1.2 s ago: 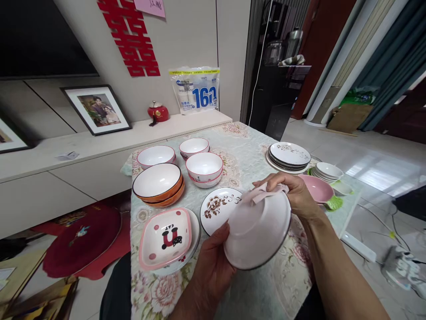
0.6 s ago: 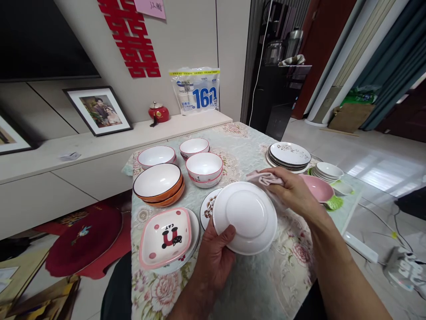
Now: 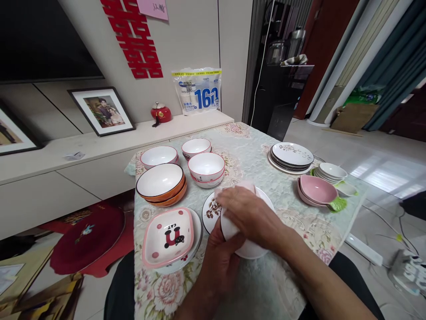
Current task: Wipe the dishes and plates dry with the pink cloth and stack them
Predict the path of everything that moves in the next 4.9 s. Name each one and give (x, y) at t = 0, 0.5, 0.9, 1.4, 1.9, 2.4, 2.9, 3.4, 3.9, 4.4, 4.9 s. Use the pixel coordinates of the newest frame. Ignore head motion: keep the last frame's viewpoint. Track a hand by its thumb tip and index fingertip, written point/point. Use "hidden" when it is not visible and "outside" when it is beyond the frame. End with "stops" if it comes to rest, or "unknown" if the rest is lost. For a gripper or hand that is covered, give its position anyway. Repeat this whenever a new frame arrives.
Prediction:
white plate with dark rim: (248, 224) (249, 222) (244, 220) (238, 216) (235, 215) (234, 209) (253, 232) (249, 226) (246, 223) (244, 222) (244, 226)
pink cloth: (238, 197) (240, 193) (243, 183) (228, 198) (229, 199) (259, 198) (263, 200) (222, 217) (247, 188) (255, 198) (229, 209)
left hand: (248, 236)/(238, 213) (247, 233)/(239, 221) (243, 229)/(229, 202) (235, 222)/(224, 200) (233, 221)/(222, 200) (232, 222)/(214, 198) (250, 234)/(242, 209) (253, 234)/(246, 230) (250, 237)/(245, 216) (249, 234)/(242, 212) (250, 237)/(244, 218)
right hand: (227, 211)/(216, 203) (222, 219)/(212, 208) (244, 187)/(237, 180) (231, 212)/(224, 209) (234, 212)/(228, 213) (248, 184)/(243, 176) (252, 189)/(245, 186) (226, 221)/(212, 216) (252, 188)/(241, 181) (254, 183)/(242, 179) (232, 204)/(220, 194)

